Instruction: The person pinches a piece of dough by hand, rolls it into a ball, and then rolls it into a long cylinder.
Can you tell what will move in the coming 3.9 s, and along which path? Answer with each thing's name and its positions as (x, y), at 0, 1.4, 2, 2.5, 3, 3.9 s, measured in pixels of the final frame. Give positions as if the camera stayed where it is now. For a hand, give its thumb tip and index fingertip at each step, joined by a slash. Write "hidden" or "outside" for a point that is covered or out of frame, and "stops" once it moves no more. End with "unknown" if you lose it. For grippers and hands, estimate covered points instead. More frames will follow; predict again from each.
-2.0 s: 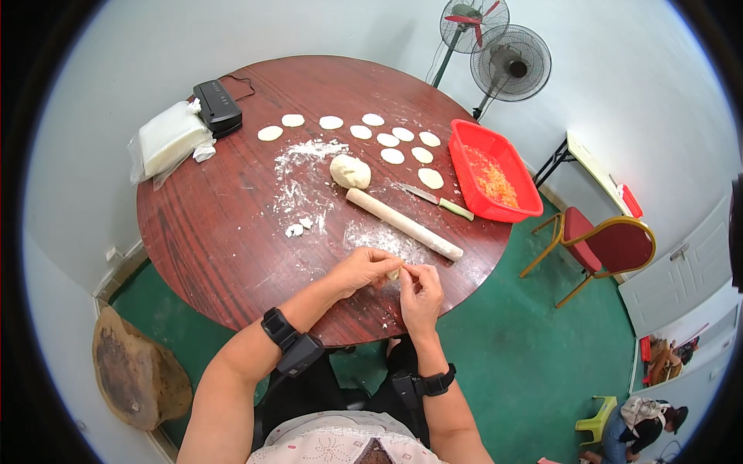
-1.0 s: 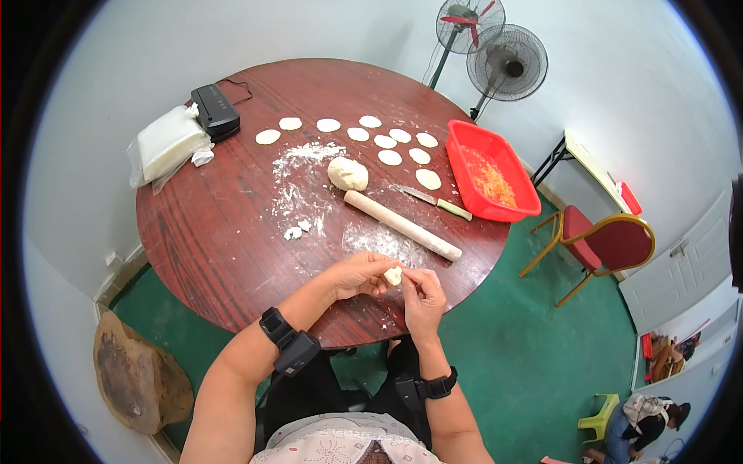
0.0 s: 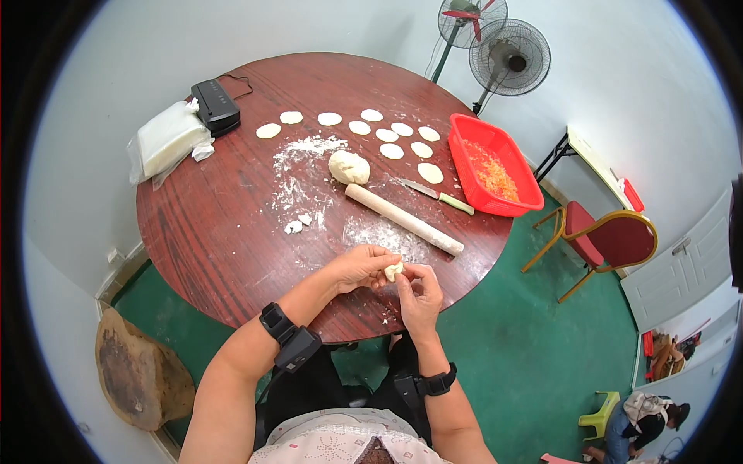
right hand: (397, 275)/(403, 268) (401, 275)/(415, 263) stops

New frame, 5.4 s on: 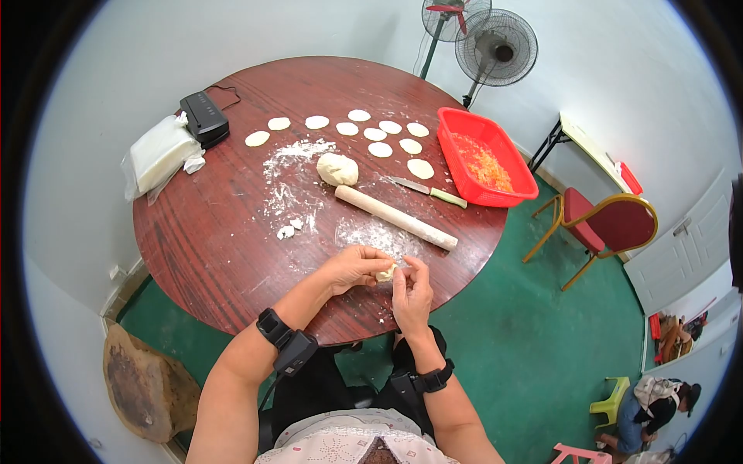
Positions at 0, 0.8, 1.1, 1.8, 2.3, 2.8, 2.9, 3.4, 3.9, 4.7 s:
small folded dough dumpling: (385, 273) (388, 268) (388, 271) (387, 278) (386, 272) (384, 276) (384, 278) (385, 274) (384, 270) (376, 260)
left hand: (389, 262)/(394, 264) (386, 262)/(394, 260) (387, 263)/(395, 263) (390, 268)/(395, 271) (388, 262)/(393, 262) (389, 266)/(392, 268) (390, 267)/(393, 271) (389, 262)/(394, 266) (385, 256)/(390, 260) (376, 245)/(384, 252)
right hand: (398, 271)/(406, 258) (407, 270)/(417, 257) (399, 272)/(411, 257) (402, 272)/(407, 261) (406, 272)/(413, 260) (399, 273)/(405, 260) (400, 274)/(405, 260) (410, 274)/(410, 261) (401, 278)/(398, 264) (413, 277)/(409, 263)

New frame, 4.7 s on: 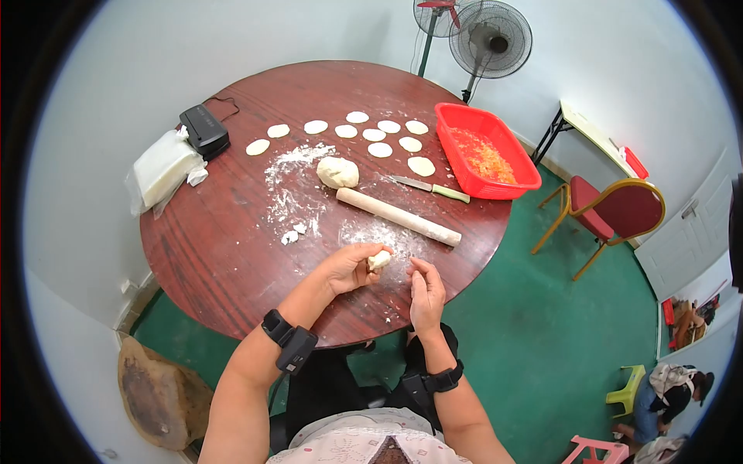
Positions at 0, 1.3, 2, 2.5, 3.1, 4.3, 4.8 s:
small folded dough dumpling: (378, 260) (377, 277) (371, 284) (370, 288) (359, 294) (361, 306) (358, 306)
left hand: (378, 244)/(386, 252) (371, 259)/(380, 258) (362, 280)/(370, 264) (359, 290)/(362, 271) (350, 299)/(352, 282) (361, 315)/(360, 297) (360, 314)/(358, 296)
right hand: (417, 274)/(412, 261) (387, 295)/(397, 273) (377, 303)/(383, 278) (371, 305)/(378, 281) (364, 303)/(367, 289) (376, 309)/(374, 291) (376, 302)/(379, 293)

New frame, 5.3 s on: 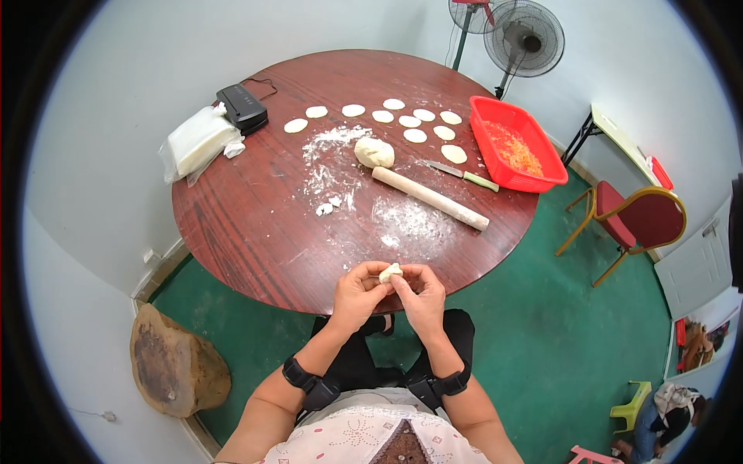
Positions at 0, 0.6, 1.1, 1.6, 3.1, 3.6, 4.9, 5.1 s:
small folded dough dumpling: (390, 274) (390, 273) (393, 276) (394, 276) (394, 285) (398, 285) (366, 271) (287, 232)
left hand: (391, 283)/(390, 267) (391, 280)/(390, 264) (394, 284)/(395, 267) (394, 284)/(397, 268) (392, 288)/(397, 271) (393, 288)/(399, 274) (363, 277)/(366, 265) (284, 238)/(284, 227)
right hand: (395, 277)/(399, 269) (398, 279)/(403, 266) (401, 279)/(405, 271) (401, 280)/(402, 273) (406, 281)/(401, 283) (410, 278)/(410, 275) (441, 257)/(437, 255) (443, 245)/(441, 246)

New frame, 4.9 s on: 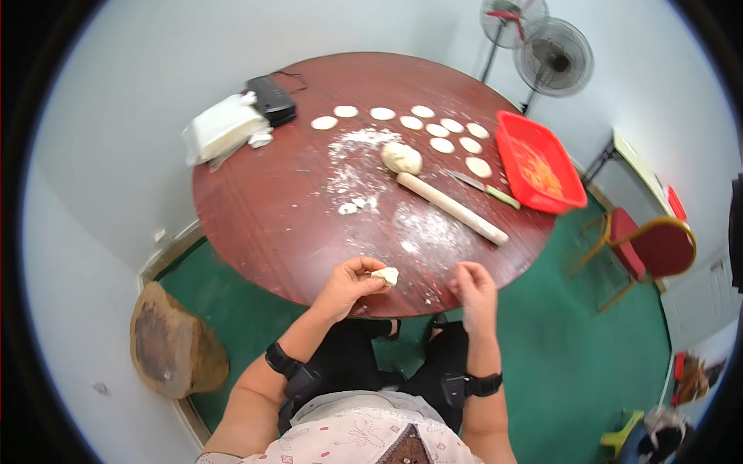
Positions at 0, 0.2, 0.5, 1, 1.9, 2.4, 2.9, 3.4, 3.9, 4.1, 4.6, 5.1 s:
small folded dough dumpling: (385, 275) (309, 228) (251, 169) (259, 176) (259, 176) (259, 176) (259, 176) (259, 176) (259, 176) (259, 176) (259, 176) hidden
flat round dough wrapper: (324, 122) (324, 122) (324, 122) (324, 122) (324, 122) (324, 122) (324, 122) (332, 126) (345, 132) (344, 129) (355, 176) (351, 124)
left hand: (382, 281)/(386, 269) (306, 233)/(307, 222) (250, 170)/(247, 169) (251, 189)/(246, 171) (236, 178)/(241, 165) (270, 136)/(274, 133) (320, 123)/(314, 125) (324, 121)/(317, 118) (338, 128)/(327, 125) (342, 122)/(334, 119) (351, 163)/(354, 157) (350, 111)/(349, 108)

